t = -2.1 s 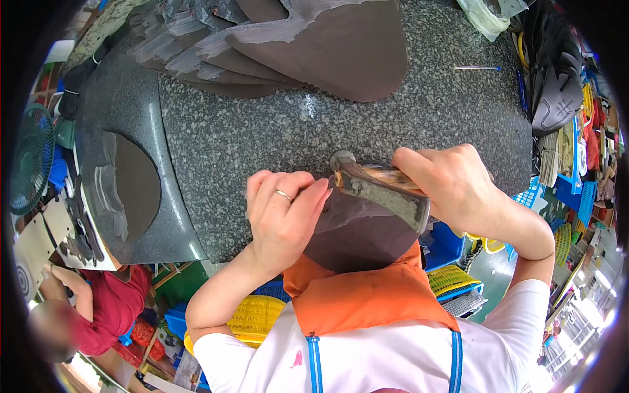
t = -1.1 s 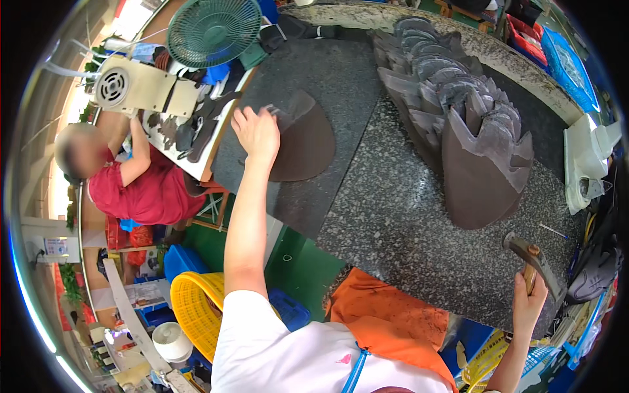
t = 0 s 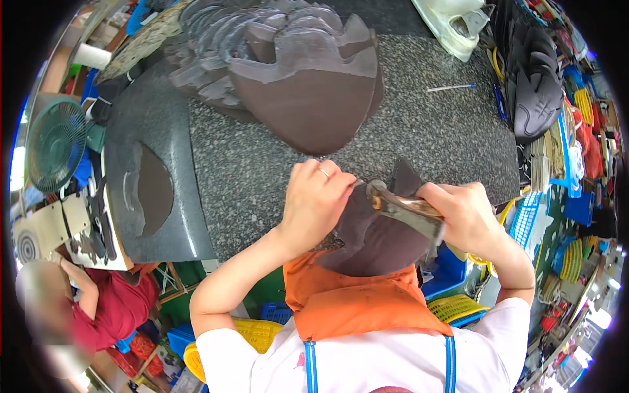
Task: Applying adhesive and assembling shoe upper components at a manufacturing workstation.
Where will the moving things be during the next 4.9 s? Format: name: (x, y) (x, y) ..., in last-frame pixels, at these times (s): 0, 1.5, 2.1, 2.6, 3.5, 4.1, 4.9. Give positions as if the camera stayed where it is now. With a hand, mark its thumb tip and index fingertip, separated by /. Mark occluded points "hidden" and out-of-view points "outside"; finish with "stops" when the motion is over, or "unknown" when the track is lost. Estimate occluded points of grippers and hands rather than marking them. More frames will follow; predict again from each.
wooden-handled hammer: (405, 207) (396, 204) (387, 194) (374, 197) (362, 207) (456, 144) (471, 162)
brown leather shoe upper: (375, 234) (371, 238) (357, 237) (349, 236) (357, 246) (299, 101) (299, 101)
brown leather shoe upper: (149, 189) (149, 189) (149, 189) (149, 189) (149, 189) (160, 186) (388, 241)
left hand: (345, 189)/(351, 183) (320, 210)/(325, 196) (328, 199)/(331, 188) (311, 202)/(310, 192) (319, 216)/(317, 208) (140, 156)/(118, 154) (348, 211)/(344, 206)
right hand: (420, 214)/(428, 201) (408, 212)/(421, 197) (395, 197)/(411, 183) (383, 199)/(398, 182) (375, 204)/(386, 186) (449, 165)/(449, 152) (453, 178)/(454, 163)

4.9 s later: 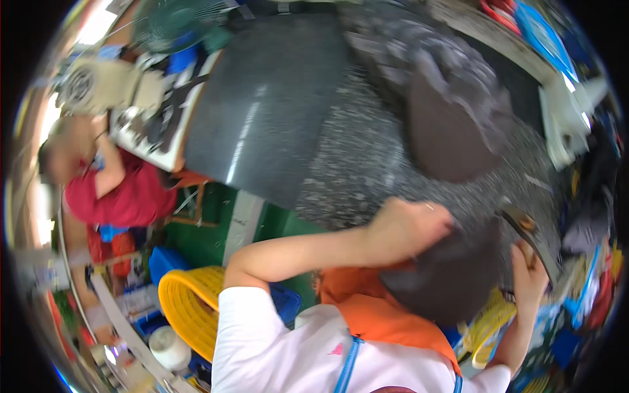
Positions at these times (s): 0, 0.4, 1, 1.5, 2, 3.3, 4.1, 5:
wooden-handled hammer: (529, 246) (466, 238) (461, 237) (451, 237) (471, 236) (432, 227) (540, 139) (530, 118)
brown leather shoe upper: (450, 273) (434, 253) (432, 257) (430, 259) (427, 246) (416, 250) (441, 259) (453, 249)
left hand: (437, 233)/(437, 227) (424, 207)/(432, 203) (408, 221)/(420, 216) (396, 221)/(409, 208) (415, 206)/(425, 200) (391, 219)/(397, 208) (404, 226)/(417, 222) (411, 194)/(424, 178)
right hand: (512, 251)/(516, 240) (468, 254)/(481, 245) (462, 246)/(479, 237) (461, 247)/(475, 237) (474, 244)/(487, 237) (447, 238)/(461, 224) (536, 160)/(543, 142) (538, 281)/(540, 292)

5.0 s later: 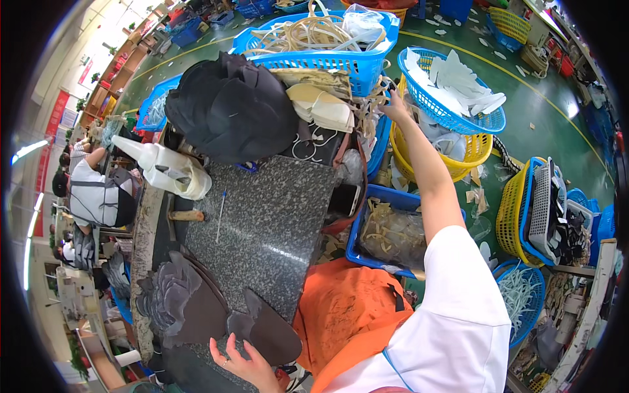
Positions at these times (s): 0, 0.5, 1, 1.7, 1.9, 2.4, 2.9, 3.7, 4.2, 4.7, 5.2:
white tape strip with tan backing: (383, 93) (424, 108) (388, 172) (382, 226) (369, 240) (372, 235) (367, 239) (359, 337) (333, 336) (359, 224) (259, 355)
left hand: (242, 346)/(229, 339) (293, 303)/(292, 292) (384, 199)/(386, 193) (392, 282)/(383, 276) (367, 293)/(359, 294) (393, 314)/(386, 313) (339, 354)/(344, 354) outside outside (322, 351)/(300, 318) (194, 380)/(203, 374)
right hand: (375, 101)/(388, 90) (437, 129)/(435, 137) (399, 202)/(391, 204) (408, 179)/(409, 182) (403, 291)/(398, 279) (465, 207)/(451, 186) (374, 118)/(374, 124) (439, 203)/(446, 196) (349, 278)/(351, 271) (354, 264)/(339, 263) (350, 302)/(349, 302)

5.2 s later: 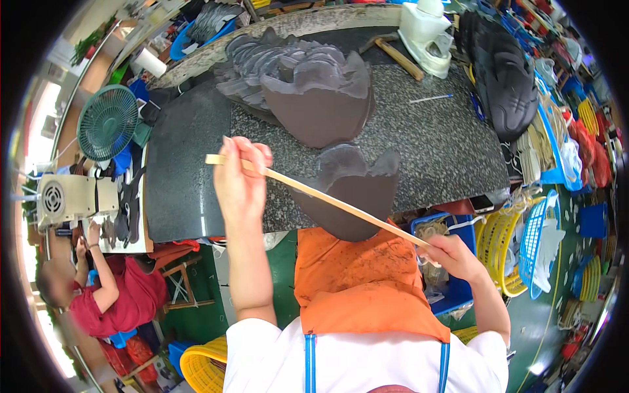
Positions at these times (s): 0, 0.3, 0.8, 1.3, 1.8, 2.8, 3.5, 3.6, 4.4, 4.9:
brown leather shoe upper: (316, 106) (316, 106) (316, 106) (316, 106) (316, 106) (316, 106) (316, 106) (316, 106) (316, 106) (373, 180)
brown leather shoe upper: (351, 196) (351, 196) (351, 196) (351, 196) (351, 196) (360, 208) (373, 212) (370, 207) (366, 204) hidden
white tape strip with tan backing: (329, 199) (320, 214) (370, 196) (366, 203) (361, 204) (361, 165) (367, 160) (367, 153) (383, 175) (470, 159)
left hand: (223, 137)/(247, 145) (193, 126)/(206, 136) (373, 194)/(376, 158) (348, 189)/(337, 149) (346, 193)/(348, 190) (337, 177)/(340, 164) (350, 194)/(361, 184) (348, 188)/(358, 170) (333, 166)/(332, 141) (341, 148)/(345, 126)
right hand: (424, 251)/(418, 250) (470, 298)/(468, 300) (365, 200)/(374, 194) (370, 179)/(372, 175) (367, 192)/(369, 188) (361, 169)/(368, 162) (366, 167)/(368, 160) (361, 166)/(360, 155) (381, 191)/(378, 171) (446, 173)/(455, 134)

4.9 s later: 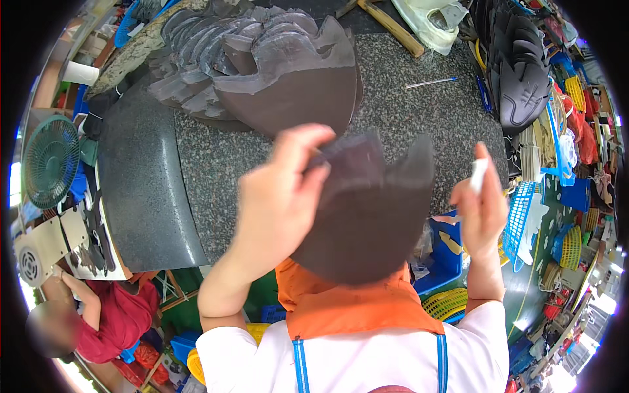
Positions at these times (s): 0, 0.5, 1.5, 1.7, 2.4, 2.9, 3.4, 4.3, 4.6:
brown leather shoe upper: (295, 88) (295, 88) (295, 88) (295, 88) (295, 88) (295, 88) (303, 110) (357, 235) (367, 231)
brown leather shoe upper: (362, 211) (354, 227) (350, 220) (351, 220) (356, 227) (351, 219) (348, 220) hidden hidden
white tape strip with tan backing: (478, 177) (345, 187) (345, 187) (346, 176) (345, 194) (375, 188) (472, 178) (430, 191) (372, 199)
left hand: (319, 170)/(323, 141) (339, 195)/(347, 170) (328, 189)/(338, 164) (329, 191)/(341, 168) (344, 217)/(352, 199) (312, 185)/(310, 157) (272, 74)/(256, 60) (348, 197)/(364, 162) (335, 201)/(351, 170)
right hand: (446, 189)/(463, 143) (368, 200)/(352, 151) (376, 191)/(384, 178) (370, 174)/(382, 175) (359, 197)/(361, 186) (371, 199)/(372, 182) (493, 192)/(462, 148) (361, 212)/(363, 191) (383, 205)/(393, 182)

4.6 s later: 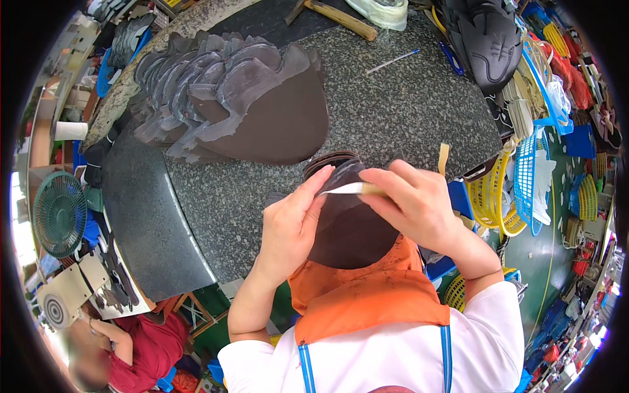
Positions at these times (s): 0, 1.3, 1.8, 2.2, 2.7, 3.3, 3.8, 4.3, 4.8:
brown leather shoe upper: (269, 113) (269, 113) (281, 113) (348, 231) (351, 220) (350, 219) (356, 221) (353, 230) (345, 218)
white tape strip with tan backing: (354, 189) (384, 160) (441, 173) (368, 221) (366, 176) (339, 176) (344, 178) (431, 170) (394, 164)
left hand: (320, 198)/(326, 165) (333, 215)/(329, 194) (239, 92)/(224, 80) (328, 185)/(333, 163) (320, 183)/(324, 155) (309, 192)/(313, 166) (343, 225)/(358, 218) (339, 215)/(344, 197) (291, 154)/(279, 130)
right hand: (367, 193)/(370, 168) (356, 209)/(354, 198) (434, 148)/(422, 150) (374, 218)/(392, 211) (420, 154)/(433, 155) (361, 176)/(368, 168) (358, 187)/(351, 172) (354, 208)/(349, 191) (380, 174)/(376, 161)

